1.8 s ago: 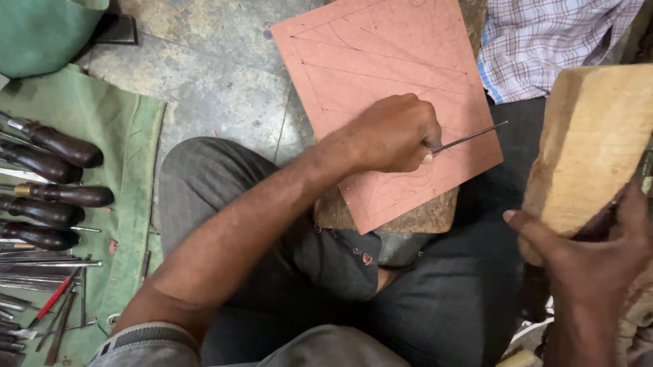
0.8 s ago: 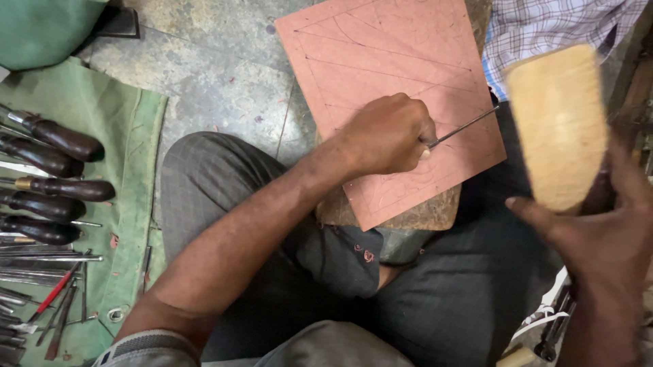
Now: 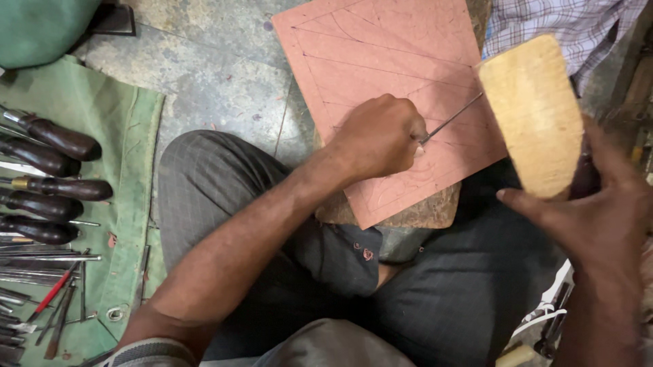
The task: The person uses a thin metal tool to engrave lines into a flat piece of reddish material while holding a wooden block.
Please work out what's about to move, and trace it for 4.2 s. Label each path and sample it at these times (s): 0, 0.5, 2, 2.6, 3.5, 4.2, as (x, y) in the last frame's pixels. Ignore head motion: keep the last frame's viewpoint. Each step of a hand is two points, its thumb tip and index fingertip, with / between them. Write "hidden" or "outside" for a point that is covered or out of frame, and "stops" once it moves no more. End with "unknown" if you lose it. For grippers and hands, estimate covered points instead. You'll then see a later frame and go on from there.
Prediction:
thin metal chisel: (437, 131) (432, 129) (465, 137) (456, 129) (452, 124) (446, 126)
wooden block mallet: (535, 124) (518, 116) (581, 147) (565, 128) (577, 106) (581, 105)
left hand: (411, 144)/(414, 148) (404, 151)/(412, 157) (444, 156)/(447, 153) (434, 141)/(447, 142) (428, 140)/(412, 148) (425, 141)/(404, 150)
right hand: (504, 190)/(570, 121) (501, 186)/(555, 111) (527, 211)/(608, 143) (533, 199)/(595, 131) (536, 179)/(596, 94) (529, 179)/(589, 106)

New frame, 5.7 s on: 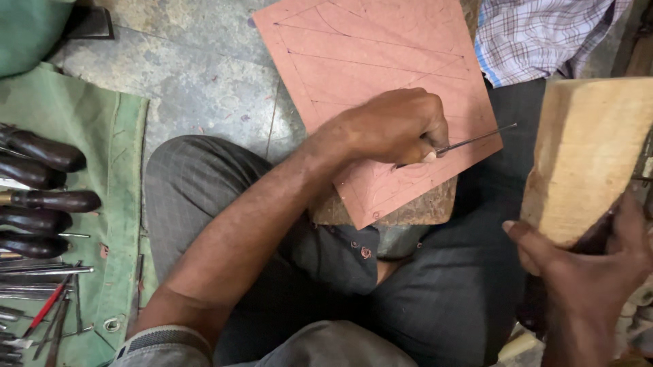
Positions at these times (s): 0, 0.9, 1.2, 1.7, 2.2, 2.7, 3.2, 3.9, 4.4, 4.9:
thin metal chisel: (454, 146) (396, 39) (431, 99) (434, 106) (436, 107) (441, 117) (444, 124) (449, 131) (441, 128) (435, 119)
wooden block mallet: (582, 175) (583, 219) (601, 239) (594, 231) (571, 215) (573, 121) (588, 145) (567, 159) (544, 160) (544, 137)
left hand: (418, 150)/(417, 157) (392, 63)/(393, 62) (417, 120)/(418, 117) (417, 124)/(418, 124) (419, 125)/(419, 121) (415, 132)/(407, 132) (416, 139)/(414, 137) (408, 134)/(417, 139) (403, 128)/(412, 136) (404, 124)/(410, 128)
right hand: (510, 220)/(571, 184) (531, 262)/(573, 228) (570, 266)/(586, 243) (556, 260)/(586, 231) (523, 256)/(568, 216) (517, 188)/(597, 118) (505, 196)/(580, 147) (497, 212)/(575, 161) (487, 213)/(559, 155) (499, 192)/(569, 132)

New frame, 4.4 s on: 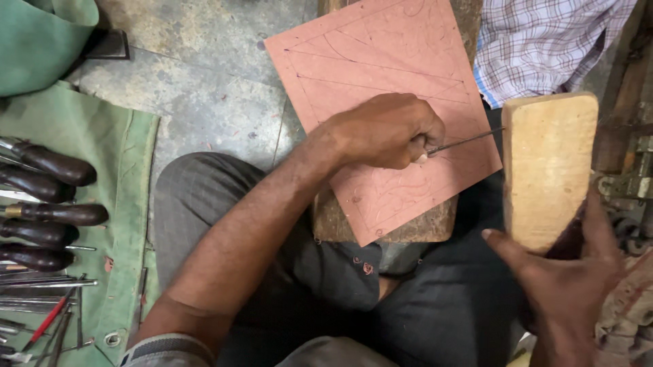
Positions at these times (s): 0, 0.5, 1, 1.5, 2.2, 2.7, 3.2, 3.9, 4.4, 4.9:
thin metal chisel: (449, 146) (444, 136) (437, 126) (425, 116) (404, 116) (415, 100) (422, 116) (417, 118) (405, 114) (399, 121)
wooden block mallet: (549, 181) (549, 159) (570, 129) (563, 98) (489, 77) (522, 103) (531, 107) (561, 67) (506, 64) (487, 72)
left hand: (411, 144)/(420, 152) (413, 140)/(419, 144) (409, 132)/(412, 138) (400, 134)/(407, 135) (391, 140)/(390, 137) (401, 123)/(403, 117) (412, 142)/(409, 134) (406, 139)/(401, 133) (402, 135)/(394, 131) (399, 136)/(394, 134)
right hand: (492, 230)/(563, 177) (505, 210)/(574, 155) (505, 189)/(578, 127) (501, 171)/(565, 87) (488, 150)/(535, 45) (497, 180)/(558, 90) (507, 186)/(572, 96) (517, 157)/(595, 37) (521, 136)/(562, 21) (514, 139)/(539, 27)

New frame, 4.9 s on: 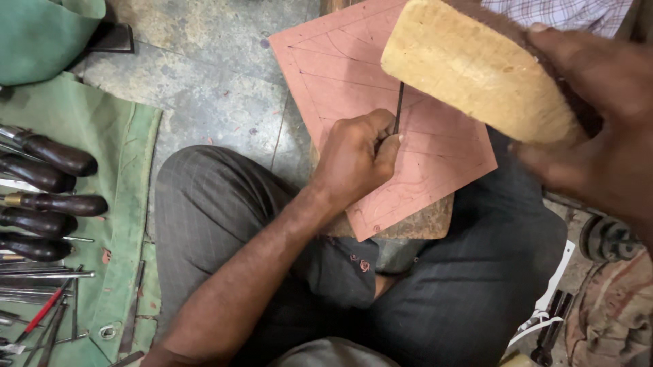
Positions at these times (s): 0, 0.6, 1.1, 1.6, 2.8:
thin metal chisel: (397, 122) (396, 124) (405, 124) (423, 125) (437, 147)
wooden block mallet: (486, 73) (487, 73) (496, 82) (556, 84) (563, 171)
left hand: (397, 137)/(392, 135) (397, 139)/(391, 139) (401, 143)/(396, 141) (412, 147)/(405, 144) (418, 159)/(429, 150)
right hand: (511, 140)/(538, 29) (513, 145)/(541, 30) (513, 148)/(552, 31) (526, 171)/(580, 69) (523, 234)/(588, 172)

